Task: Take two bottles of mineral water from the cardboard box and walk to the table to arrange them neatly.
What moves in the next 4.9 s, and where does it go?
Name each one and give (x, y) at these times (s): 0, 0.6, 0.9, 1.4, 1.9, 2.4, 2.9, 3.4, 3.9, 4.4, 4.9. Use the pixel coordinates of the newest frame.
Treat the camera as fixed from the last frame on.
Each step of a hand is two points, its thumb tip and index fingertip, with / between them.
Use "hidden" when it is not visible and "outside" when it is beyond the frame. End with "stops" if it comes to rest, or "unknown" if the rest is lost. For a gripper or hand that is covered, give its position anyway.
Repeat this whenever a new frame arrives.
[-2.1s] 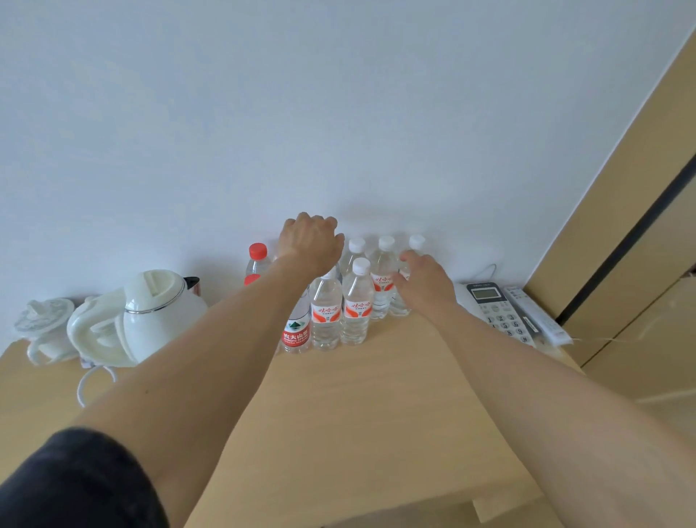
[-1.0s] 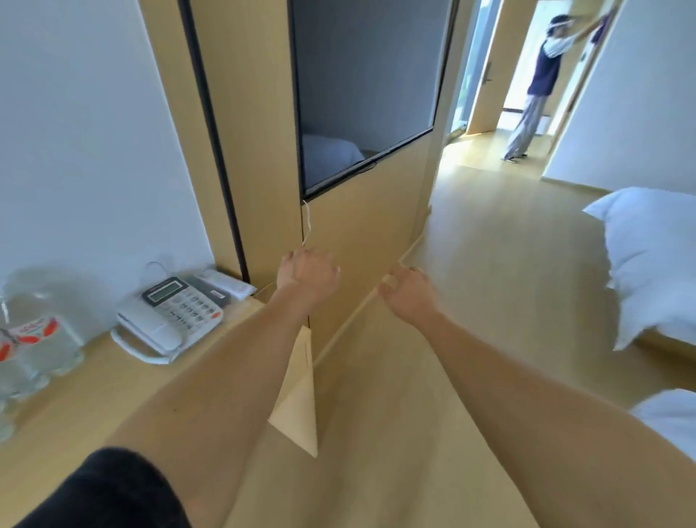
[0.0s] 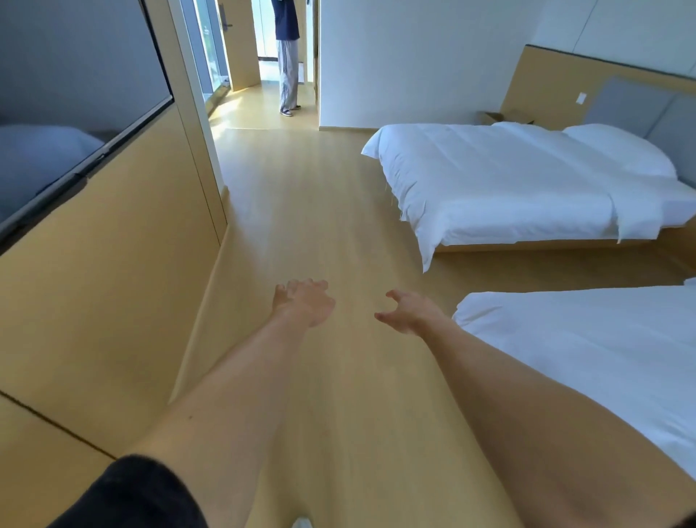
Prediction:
left hand: (324, 295)/(321, 285) (318, 234)/(316, 228) (329, 208)/(325, 205) (343, 176)/(339, 174) (324, 149)/(322, 146) (315, 130)/(313, 129) (315, 114)/(313, 116) (322, 105)/(320, 106) (316, 94)/(315, 96) (318, 91)/(317, 92) (329, 81)/(328, 82)
right hand: (375, 312)/(388, 292) (350, 241)/(362, 233) (353, 216)/(362, 211) (360, 183)/(367, 180) (342, 148)/(350, 146) (331, 131)/(339, 131) (329, 118)/(335, 121) (332, 110)/(338, 112) (324, 94)/(330, 97) (327, 92)/(332, 94) (335, 85)/(340, 88)

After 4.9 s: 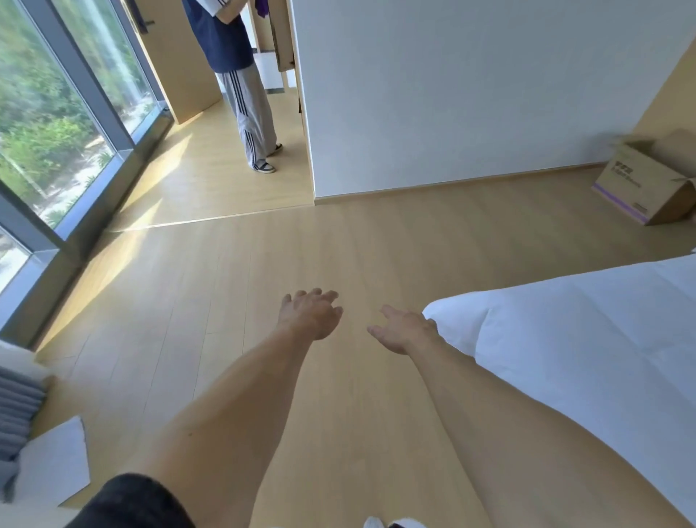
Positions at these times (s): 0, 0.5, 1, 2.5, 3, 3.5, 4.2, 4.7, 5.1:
left hand: (339, 305)/(334, 292) (370, 240)/(369, 234) (368, 188)/(369, 185) (495, 123)/(499, 125) (508, 104)/(513, 106) (541, 96)/(545, 98) (597, 94)/(599, 98) (628, 85)/(630, 90) (642, 89)/(644, 93)
right hand: (370, 324)/(383, 309) (391, 255)/(405, 250) (378, 197)/(393, 196) (505, 133)/(517, 138) (516, 108)/(528, 113) (551, 104)/(560, 109) (608, 98)/(619, 103) (634, 88)/(646, 95) (652, 90)/(659, 98)

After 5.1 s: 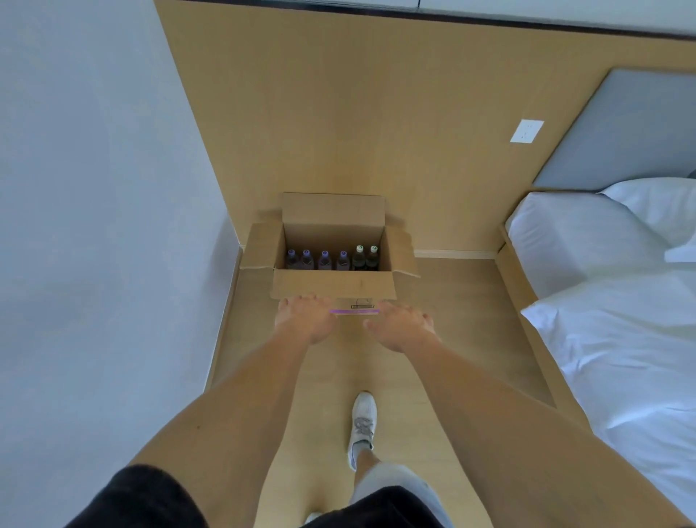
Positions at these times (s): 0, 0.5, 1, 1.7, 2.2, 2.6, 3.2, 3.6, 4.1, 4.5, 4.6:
left hand: (328, 312)/(325, 299) (336, 227)/(331, 226) (337, 211)/(335, 210) (316, 212)/(315, 211) (316, 243)/(314, 241) (312, 262)/(309, 260) (343, 255)/(341, 249) (357, 252)/(356, 245) (360, 252)/(360, 249) (355, 256)/(357, 253) (354, 257)/(356, 254)
right hand: (366, 320)/(379, 310) (361, 231)/(368, 226) (363, 212)/(372, 211) (342, 211)/(350, 213) (344, 241)/(350, 241) (339, 261)/(346, 261) (355, 260)/(364, 259) (367, 255)/(377, 245) (371, 256)/(377, 243) (374, 257)/(376, 251) (374, 258)/(376, 252)

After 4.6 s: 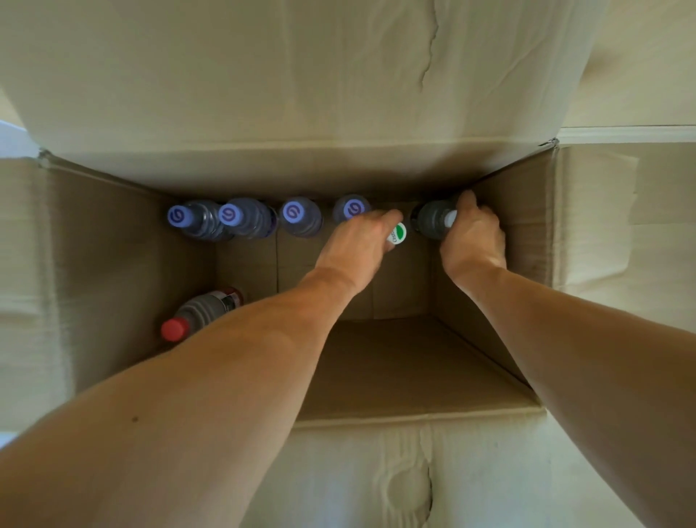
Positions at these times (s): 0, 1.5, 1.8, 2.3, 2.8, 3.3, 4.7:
green-label water bottle: (395, 233) (335, 264) (338, 270) hidden hidden hidden hidden
green-label water bottle: (436, 219) (382, 264) (407, 267) hidden hidden hidden hidden
left hand: (388, 240)/(395, 219) (340, 289)/(331, 252) (352, 258)/(338, 232) unknown
right hand: (455, 236)/(463, 203) (375, 296)/(380, 250) (401, 275)/(388, 235) unknown

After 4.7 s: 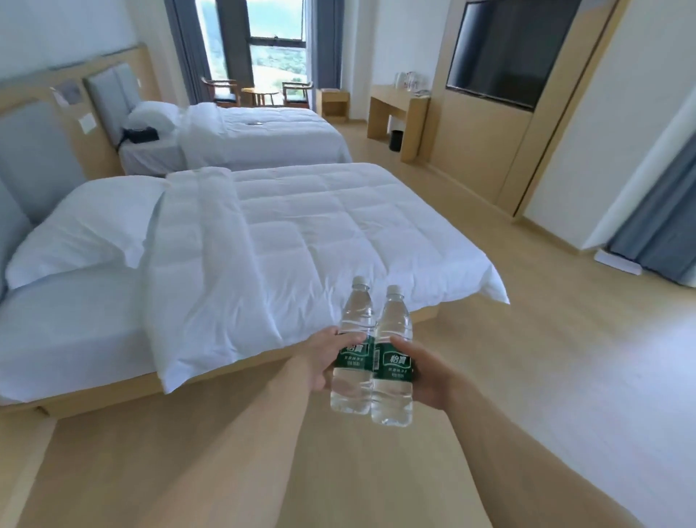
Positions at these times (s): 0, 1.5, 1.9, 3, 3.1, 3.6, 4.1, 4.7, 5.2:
green-label water bottle: (355, 348) (565, 260) (595, 238) (580, 187) (572, 183) (540, 161) (524, 146) (490, 132) (464, 125)
green-label water bottle: (393, 358) (589, 275) (617, 249) (600, 188) (591, 184) (552, 164) (531, 151) (498, 135) (472, 127)
left hand: (369, 341)/(357, 343) (581, 251)/(569, 258) (608, 229)/(597, 236) (590, 177)/(575, 184) (581, 174)/(567, 181) (545, 155)/(538, 159) (529, 139)/(521, 145) (492, 127)/(488, 130) (466, 120)/(463, 124)
right hand: (381, 340)/(372, 349) (591, 260)/(578, 270) (618, 237)/(609, 246) (599, 180)/(598, 186) (590, 176)/(589, 183) (552, 157)/(548, 163) (530, 144)/(526, 151) (496, 129)/(495, 136) (471, 121)/(469, 127)

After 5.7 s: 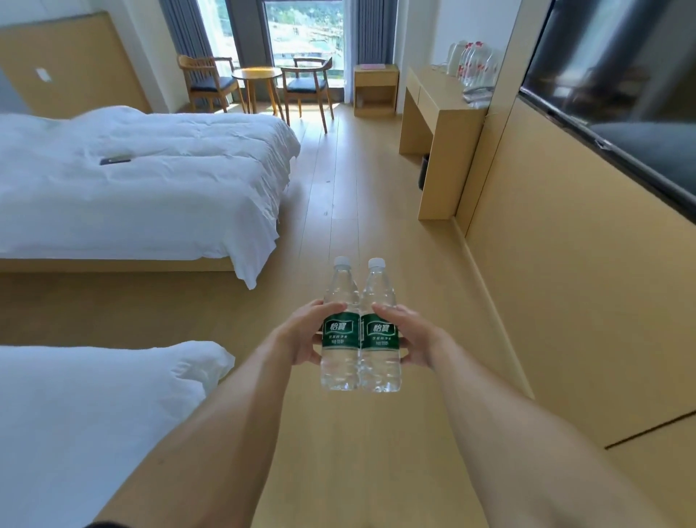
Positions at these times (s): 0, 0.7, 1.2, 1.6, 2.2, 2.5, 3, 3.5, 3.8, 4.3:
green-label water bottle: (340, 327) (341, 205) (336, 165) (339, 135) (346, 112) (346, 98) (349, 89) (360, 78) (372, 76) (395, 65)
green-label water bottle: (380, 328) (366, 208) (356, 167) (356, 137) (360, 113) (359, 100) (361, 90) (371, 80) (382, 78) (402, 67)
left hand: (348, 307)/(347, 313) (346, 192)/(345, 199) (340, 154)/(338, 160) (343, 125)/(341, 132) (349, 103)/(348, 110) (349, 90)/(348, 97) (353, 82)/(351, 88) (364, 71)/(362, 77) (375, 70)/(374, 75) (399, 60)/(400, 65)
right hand: (369, 308)/(374, 315) (359, 194)/(366, 204) (350, 154)/(355, 165) (350, 126)/(354, 135) (356, 103)/(359, 112) (355, 91)/(359, 100) (357, 82)/(360, 90) (368, 72)/(370, 79) (379, 70)/(381, 78) (402, 60)/(404, 67)

